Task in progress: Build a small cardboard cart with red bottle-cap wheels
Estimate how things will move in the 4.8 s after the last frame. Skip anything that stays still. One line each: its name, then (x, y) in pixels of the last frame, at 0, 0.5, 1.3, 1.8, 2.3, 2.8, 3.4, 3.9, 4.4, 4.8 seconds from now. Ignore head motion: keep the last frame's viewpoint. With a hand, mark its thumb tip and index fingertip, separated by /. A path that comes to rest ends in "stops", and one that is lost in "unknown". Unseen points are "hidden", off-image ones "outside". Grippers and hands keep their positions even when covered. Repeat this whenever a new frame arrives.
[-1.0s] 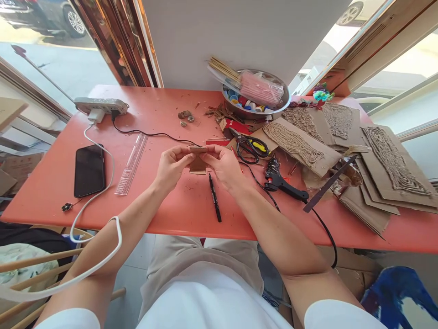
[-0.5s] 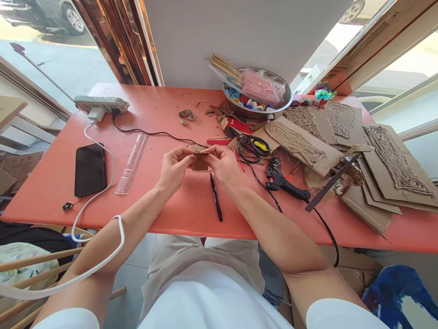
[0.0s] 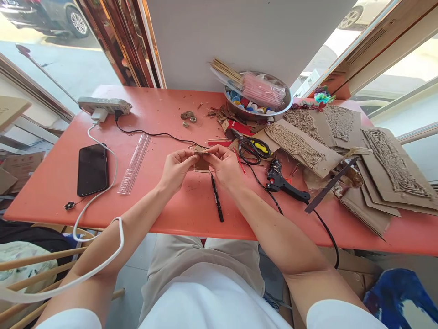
small folded cardboard piece: (201, 159) (198, 166) (198, 182) (197, 181) (194, 177) (195, 175) stops
left hand: (205, 157)/(198, 157) (201, 158)/(196, 156) (197, 171)/(202, 173) (197, 169)/(198, 169) (197, 165)/(194, 167) (196, 163)/(197, 167) (205, 156)/(198, 160) (193, 160)/(194, 162) (203, 158)/(196, 163) (206, 163)/(195, 162)
right hand: (196, 151)/(203, 156) (197, 161)/(201, 159) (197, 179)/(205, 173) (193, 176)/(201, 172) (189, 170)/(201, 169) (188, 169)/(201, 167) (191, 162)/(201, 161) (188, 161)/(195, 164) (190, 158)/(198, 161) (194, 160)/(195, 163)

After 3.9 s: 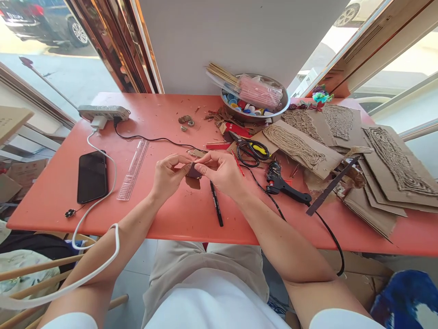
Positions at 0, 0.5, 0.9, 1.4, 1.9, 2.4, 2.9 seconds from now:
left hand: (191, 165)/(192, 166) (201, 162)/(194, 167) (204, 168)/(193, 166) (201, 163)/(194, 165) (199, 164)/(191, 168) (205, 169)/(200, 166) (199, 169)/(199, 177)

